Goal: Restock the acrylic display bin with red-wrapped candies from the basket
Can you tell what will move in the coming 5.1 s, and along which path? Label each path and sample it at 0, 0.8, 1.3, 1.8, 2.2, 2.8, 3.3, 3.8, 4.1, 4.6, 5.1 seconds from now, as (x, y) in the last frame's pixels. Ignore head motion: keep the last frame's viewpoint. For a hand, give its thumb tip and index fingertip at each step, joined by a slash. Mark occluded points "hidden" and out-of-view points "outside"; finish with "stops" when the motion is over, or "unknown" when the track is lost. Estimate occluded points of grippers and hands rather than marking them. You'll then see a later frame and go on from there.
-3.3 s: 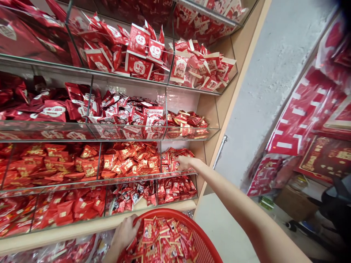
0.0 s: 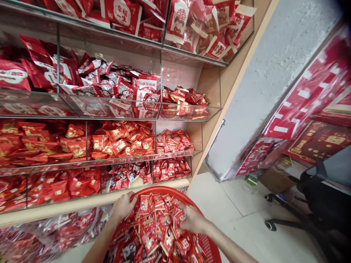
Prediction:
red plastic basket of candies: (161, 229) (160, 229) (160, 228) (160, 227) (159, 224) (160, 217) (161, 214) stops

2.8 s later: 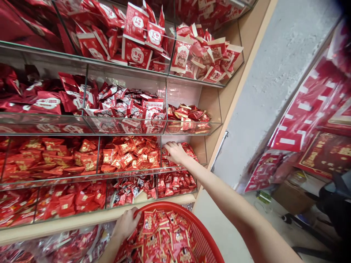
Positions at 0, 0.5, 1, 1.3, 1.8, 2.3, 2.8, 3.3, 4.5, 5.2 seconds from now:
red plastic basket of candies: (166, 237) (166, 233) (166, 232) (167, 233) (166, 232) (167, 233) (167, 233) (167, 234) (166, 252) (165, 252)
right hand: (168, 156)/(164, 148) (165, 156)/(162, 153) (162, 158)/(162, 155) (167, 154)/(163, 149) (165, 160)/(162, 153) (165, 153)/(165, 154) (159, 162)/(162, 159) (159, 162)/(160, 160) (179, 237)/(173, 215) (175, 256)/(169, 220)

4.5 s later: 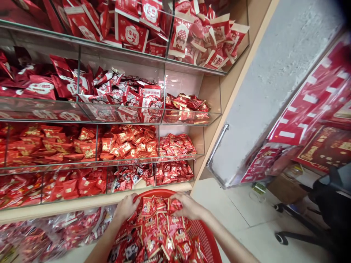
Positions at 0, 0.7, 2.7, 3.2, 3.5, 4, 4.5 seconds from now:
red plastic basket of candies: (162, 231) (162, 231) (157, 241) (157, 240) (158, 239) (158, 238) (160, 242)
right hand: (174, 218)/(170, 200) (170, 234)/(166, 205) (172, 214)/(172, 196) (170, 212)/(170, 196) unknown

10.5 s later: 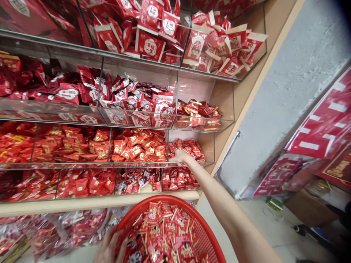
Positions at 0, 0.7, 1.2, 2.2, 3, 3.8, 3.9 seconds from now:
red plastic basket of candies: (166, 234) (167, 239) (167, 249) (165, 248) (167, 250) stops
small red-wrapped candy: hidden (173, 151) (187, 142) hidden hidden hidden hidden
right hand: (169, 163)/(171, 157) (170, 159)/(171, 150) (185, 144)/(189, 140) outside/(165, 243) (172, 257)/(165, 231) (179, 247)/(179, 231) (181, 251)/(181, 234)

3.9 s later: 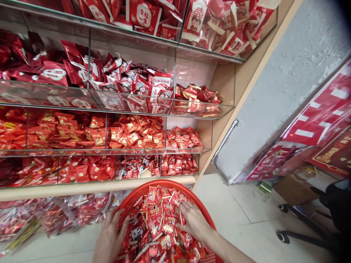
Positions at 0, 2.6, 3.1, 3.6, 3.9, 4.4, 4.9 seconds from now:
red plastic basket of candies: (164, 226) hidden (165, 215) (164, 219) stops
right hand: (177, 225)/(177, 212) (191, 129)/(186, 126) (197, 138)/(191, 131) (181, 195)/(167, 186) (175, 204)/(162, 197) (175, 209)/(166, 199) (177, 208)/(167, 196)

